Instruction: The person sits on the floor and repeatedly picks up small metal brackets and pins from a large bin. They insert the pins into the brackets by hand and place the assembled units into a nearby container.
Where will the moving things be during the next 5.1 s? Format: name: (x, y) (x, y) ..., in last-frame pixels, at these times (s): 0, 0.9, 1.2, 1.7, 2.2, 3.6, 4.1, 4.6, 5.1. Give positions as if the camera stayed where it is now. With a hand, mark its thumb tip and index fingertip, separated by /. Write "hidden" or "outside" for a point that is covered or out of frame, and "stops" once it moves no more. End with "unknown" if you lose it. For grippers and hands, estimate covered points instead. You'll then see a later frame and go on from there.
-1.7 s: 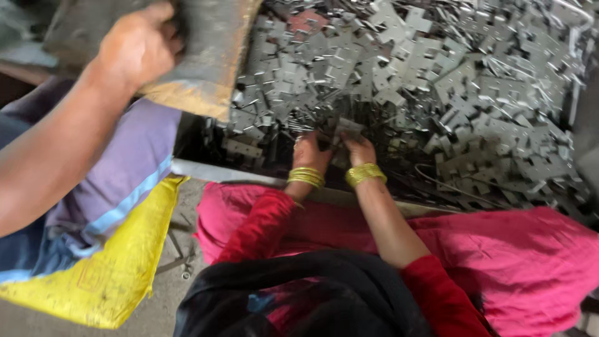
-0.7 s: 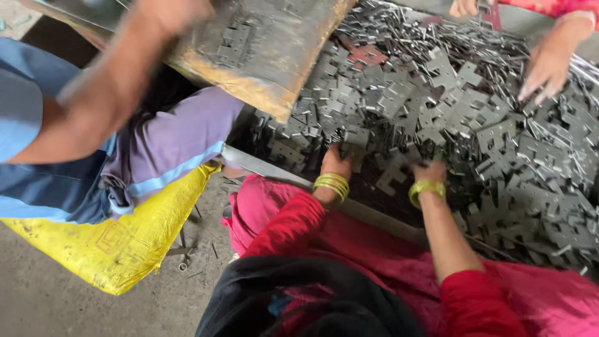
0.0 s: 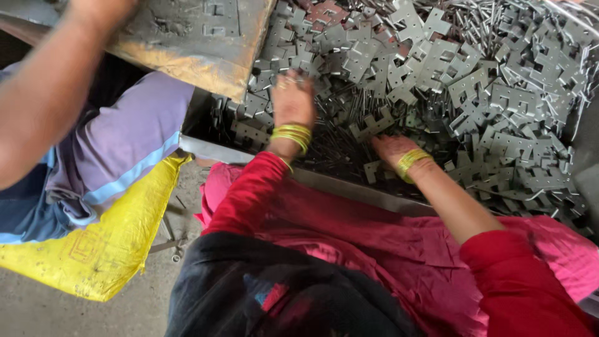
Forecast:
notched steel hinge leaf: (377, 170) (366, 129) (398, 135) (384, 143) (390, 136) (307, 114) (268, 37) (225, 2) (202, 4)
notched steel hinge leaf: hidden hidden hidden hidden hidden (418, 117) (351, 144) (401, 138) (380, 146)
left hand: (300, 94)/(302, 78) (307, 70)/(302, 63) (356, 105)/(353, 110) (329, 100)/(327, 93) (342, 110)/(335, 109) (302, 122)/(294, 110) (265, 61)/(251, 46) (222, 19)/(208, 4) (340, 99)/(336, 93)
right hand: (382, 152)/(375, 144) (368, 122)/(373, 125) (394, 127)/(395, 123) (373, 136)/(373, 133) (385, 139)/(395, 136) (392, 126)/(408, 116) (355, 149)/(354, 138) (401, 129)/(401, 122) (374, 141)/(376, 141)

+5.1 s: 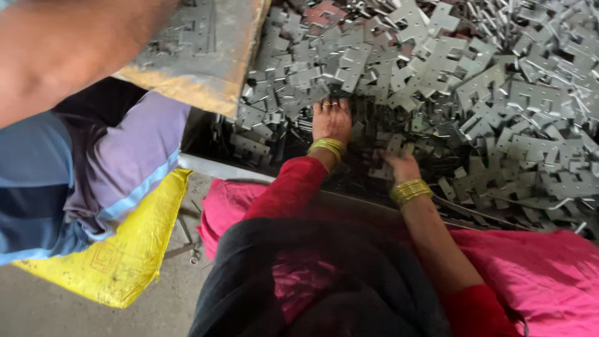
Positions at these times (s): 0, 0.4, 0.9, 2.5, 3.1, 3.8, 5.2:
notched steel hinge leaf: (391, 157) (360, 148) (341, 141) (211, 34) (206, 33) (206, 33) hidden
notched steel hinge leaf: hidden hidden hidden (394, 171) (408, 150) (306, 147) (367, 161)
left hand: (343, 112)/(339, 105) (351, 137)/(344, 132) (336, 146)/(334, 133) outside (318, 135)/(319, 135) (316, 147)/(313, 136) (360, 159)/(356, 148)
right hand: (382, 154)/(385, 153) (376, 144)/(374, 153) (440, 154)/(440, 152) (396, 163)/(382, 144) (406, 148)/(410, 135) (307, 95)/(322, 85) (377, 140)/(369, 152)

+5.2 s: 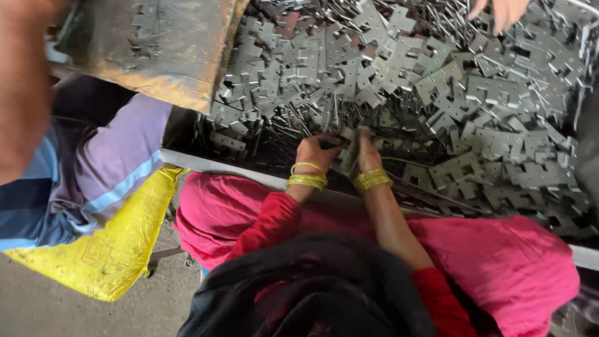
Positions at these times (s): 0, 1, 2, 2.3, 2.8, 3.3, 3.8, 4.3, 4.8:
notched steel hinge leaf: (348, 152) (300, 131) (302, 130) (282, 122) (236, 82) (191, 42) hidden hidden hidden
notched steel hinge leaf: hidden (403, 121) (498, 111) (410, 107) (398, 119) (374, 144) (377, 146) (355, 137) (313, 127)
left hand: (339, 148)/(335, 138) (298, 144)/(290, 131) (298, 142)/(292, 127) (280, 134)/(273, 123) (181, 49)/(157, 42) (328, 80)/(321, 60) (337, 120)/(333, 104) (355, 148)/(350, 137) (308, 146)/(300, 130)
right hand: (360, 132)/(355, 145) (397, 119)/(415, 105) (504, 112)/(511, 95) (409, 121)/(418, 117) (403, 133)/(398, 116) (383, 156)/(383, 145) (376, 132)/(378, 135) (369, 124)/(368, 122) (435, 170)/(442, 153)

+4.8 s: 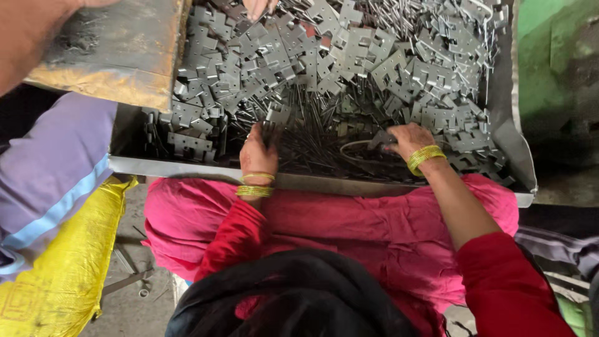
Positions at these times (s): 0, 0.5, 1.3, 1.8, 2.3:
notched steel hinge leaf: (276, 117) (242, 117) (126, 3) hidden hidden
notched steel hinge leaf: (382, 140) (404, 89) (350, 120) (327, 133) (315, 135)
left hand: (273, 137)/(262, 121) (252, 135)/(242, 127) (129, 24)/(105, 11) (276, 81)/(254, 76) (310, 113)/(306, 103)
right hand: (386, 148)/(389, 133) (399, 85)/(398, 82) (297, 144)/(302, 135) (322, 119)/(322, 121) (330, 115)/(314, 125)

